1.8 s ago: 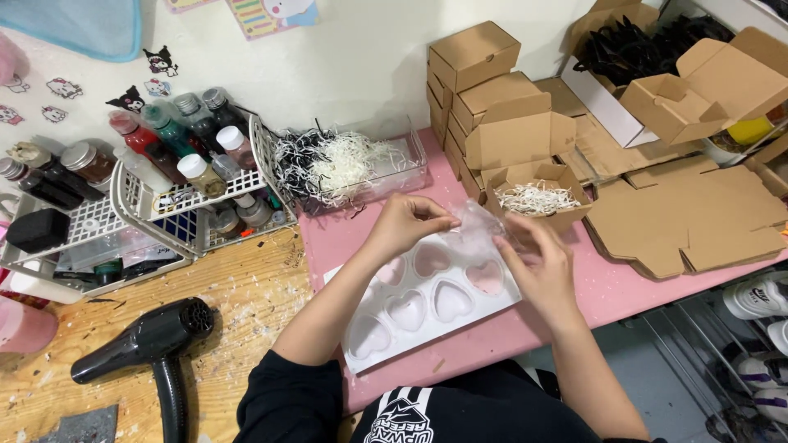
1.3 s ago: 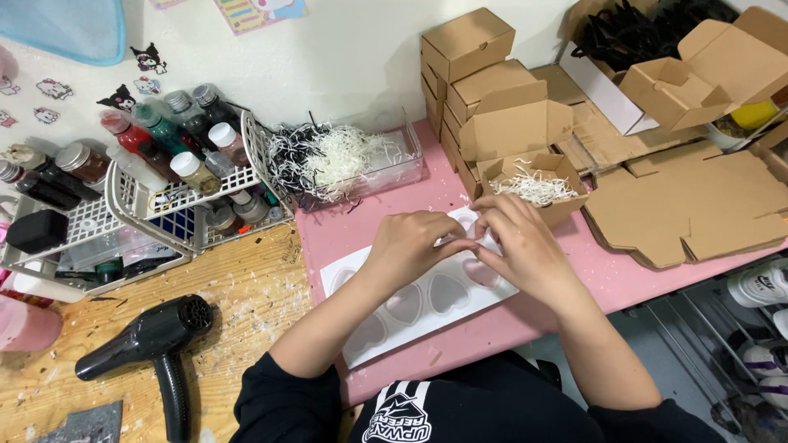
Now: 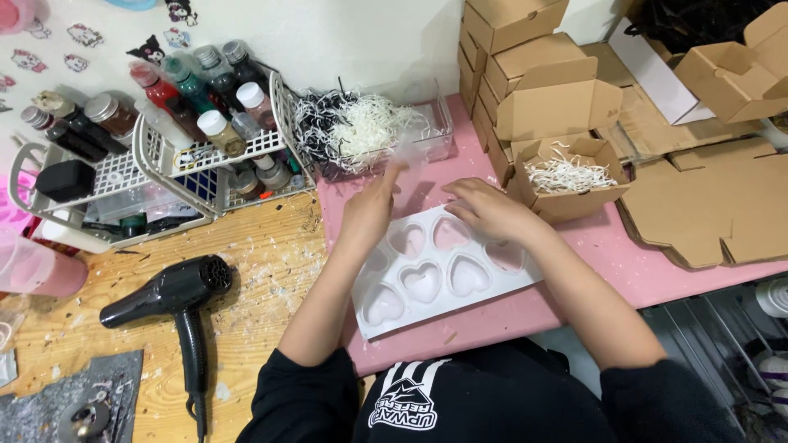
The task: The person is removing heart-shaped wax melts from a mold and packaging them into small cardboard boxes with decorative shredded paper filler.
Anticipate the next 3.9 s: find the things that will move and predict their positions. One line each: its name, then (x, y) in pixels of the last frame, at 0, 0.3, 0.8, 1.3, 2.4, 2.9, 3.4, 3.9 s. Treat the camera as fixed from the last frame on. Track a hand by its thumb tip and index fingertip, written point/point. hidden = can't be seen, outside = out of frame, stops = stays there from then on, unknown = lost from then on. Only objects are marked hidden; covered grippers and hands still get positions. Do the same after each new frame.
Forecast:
small clear plastic bag: (411, 150) (394, 174) (440, 193) (444, 193) (471, 199) (460, 216) (485, 194) (487, 197)
pink heart wax melt: (451, 235) (451, 235) (451, 235) (451, 235) (462, 239) (461, 240) (474, 240) (494, 256)
left hand: (385, 199)/(401, 173) (394, 202)/(391, 201) (438, 207)/(426, 204) (439, 209)/(427, 204) (456, 232)/(454, 213) (458, 240)/(453, 226) (470, 223)/(472, 218) (456, 216)/(460, 196)
right hand: (449, 210)/(446, 187) (443, 205)/(451, 200) (448, 200)/(460, 199) (453, 200)/(464, 205) (457, 205)/(458, 194) (464, 203)/(457, 189) (494, 234)/(488, 226) (517, 232)/(528, 207)

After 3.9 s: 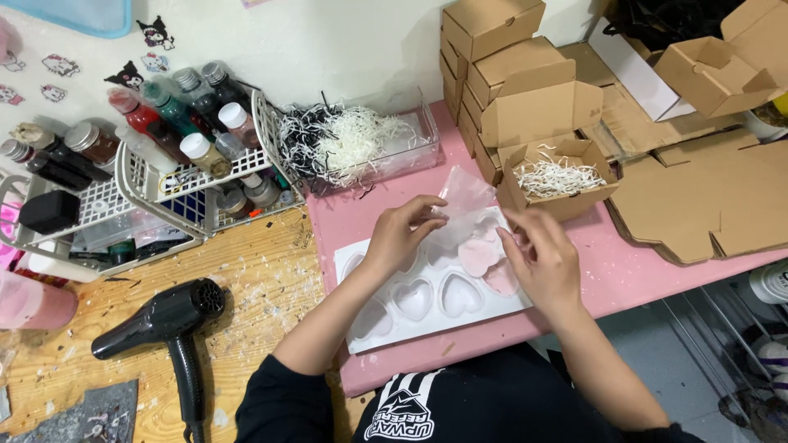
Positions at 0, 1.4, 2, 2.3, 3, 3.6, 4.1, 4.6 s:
small clear plastic bag: (468, 203) (470, 230) (477, 227) (462, 224) (468, 210) (454, 204) (417, 207) (423, 204)
left hand: (439, 224)/(441, 203) (450, 226)/(457, 217) (460, 237)/(463, 205) (445, 247)/(453, 190) (450, 213)/(468, 197) (445, 198)/(446, 186) (416, 196)/(411, 185) (422, 197)/(416, 188)
right hand: (498, 235)/(507, 210) (489, 231)/(489, 220) (500, 233)/(480, 229) (480, 242)/(464, 220) (481, 198)/(480, 194) (470, 191)/(470, 187) (480, 268)/(483, 232) (479, 276)/(485, 250)

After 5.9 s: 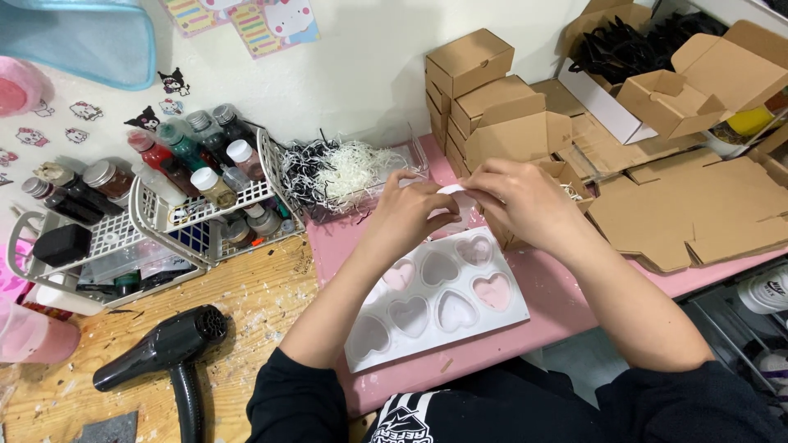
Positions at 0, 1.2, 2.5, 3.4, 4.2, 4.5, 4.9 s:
small clear plastic bag: (457, 212) (455, 215) (529, 200) (483, 221) (468, 214) (471, 214) (475, 213)
pink heart wax melt: (458, 199) (455, 225) (547, 201) (494, 216) (479, 209) (482, 211) (486, 210)
cardboard box with shredded paper: (539, 191) (539, 191) (538, 204) (488, 217) (475, 210) stops
left hand: (455, 222)/(452, 216) (456, 207)/(450, 197) (502, 207)/(487, 188) (441, 217)/(435, 187) (472, 243)/(415, 171) (468, 237)/(421, 173) (470, 238)/(430, 171)
right hand: (475, 199)/(463, 183) (488, 184)/(475, 157) (557, 186)/(569, 167) (522, 194)/(517, 169) (506, 205)/(511, 176) (518, 205)/(507, 184) (539, 202)/(514, 184)

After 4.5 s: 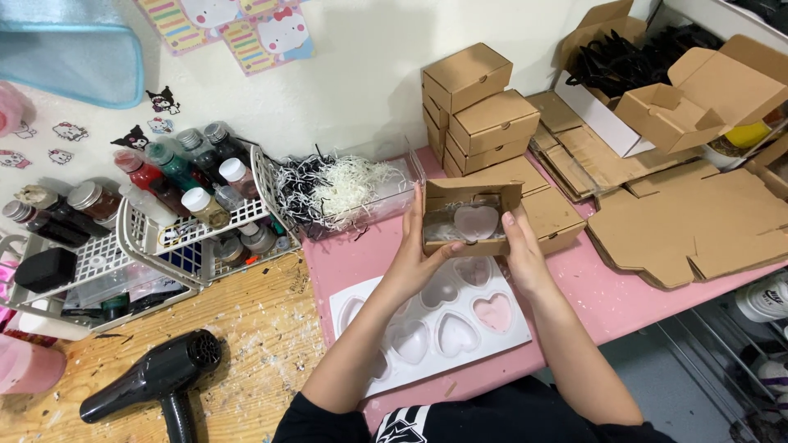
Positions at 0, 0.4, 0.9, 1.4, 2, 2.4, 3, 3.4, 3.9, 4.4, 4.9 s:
cardboard box with shredded paper: (469, 220) (475, 220) (477, 223) (478, 225) (477, 228) (479, 228) (510, 210) (501, 161) (475, 190) stops
closed small cardboard box: (494, 119) (494, 119) (494, 119) (494, 119) (494, 119) (494, 119) (494, 119) (494, 119) (490, 108) (478, 122) (462, 124)
left hand: (462, 247)/(414, 184) (464, 248)/(424, 183) (458, 247)/(430, 194) (463, 245)/(443, 200) (463, 251)/(440, 207) (456, 237)/(440, 198) (491, 247)/(461, 186) (496, 193)/(448, 148) (479, 120)/(430, 106) (472, 116)/(426, 93) (473, 236)/(466, 186)
right hand: (510, 215)/(499, 194) (531, 212)/(506, 194) (528, 220)/(515, 195) (505, 227)/(510, 207) (483, 248)/(500, 209) (491, 239)/(498, 213) (535, 215)/(547, 192) (524, 152)/(537, 134) (528, 96)/(524, 94) (510, 90)/(503, 80) (670, 134)/(715, 95)

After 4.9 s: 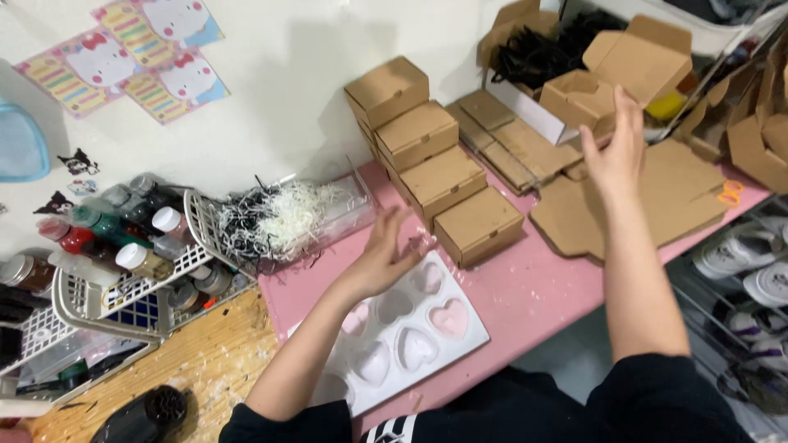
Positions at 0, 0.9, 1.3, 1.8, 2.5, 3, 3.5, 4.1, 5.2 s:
empty open cardboard box: (584, 102) (478, 224) (478, 213) (456, 183) (452, 194) stops
left hand: (421, 256)/(407, 208) (434, 274)/(415, 226) (397, 300)/(390, 265) (378, 305)/(370, 279) (362, 306)/(361, 298) (359, 314)/(349, 312) (358, 291)/(350, 291) (357, 281)/(353, 282) (355, 284)/(353, 282)
right hand: (587, 130)/(617, 90) (524, 257)/(516, 245) (508, 251)/(508, 240) (470, 218)/(471, 192) (461, 239)/(466, 194) (381, 302)/(371, 283) (373, 292)/(383, 294) (378, 280)/(380, 277) (375, 298)/(377, 296)

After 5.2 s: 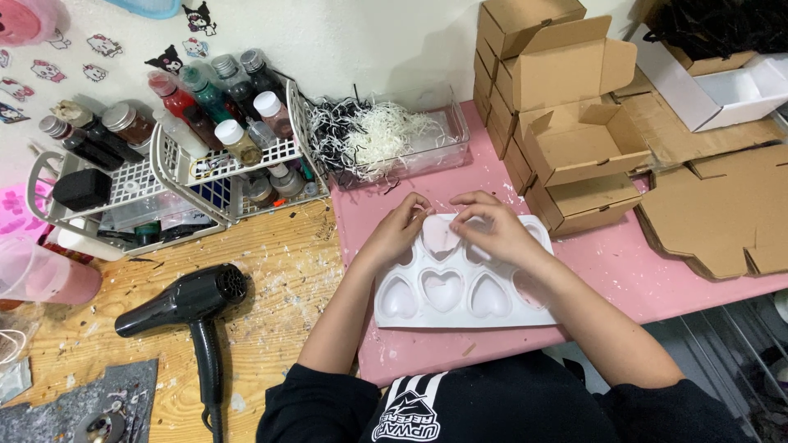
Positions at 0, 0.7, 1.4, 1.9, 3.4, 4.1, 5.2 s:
small clear plastic bag: hidden hidden (432, 126) (430, 130) (429, 120) (419, 127) (457, 167)
left hand: (431, 212)/(428, 210) (424, 188)/(416, 185) (417, 145)/(420, 137) (420, 153)/(418, 137) (397, 95)/(401, 101) (386, 115)/(387, 118) (446, 172)/(441, 170)
right hand: (453, 230)/(454, 229) (464, 214)/(464, 205) (446, 133)/(442, 128) (442, 137)/(442, 129) (463, 122)/(462, 122) (454, 124)/(451, 107) (468, 184)/(473, 167)

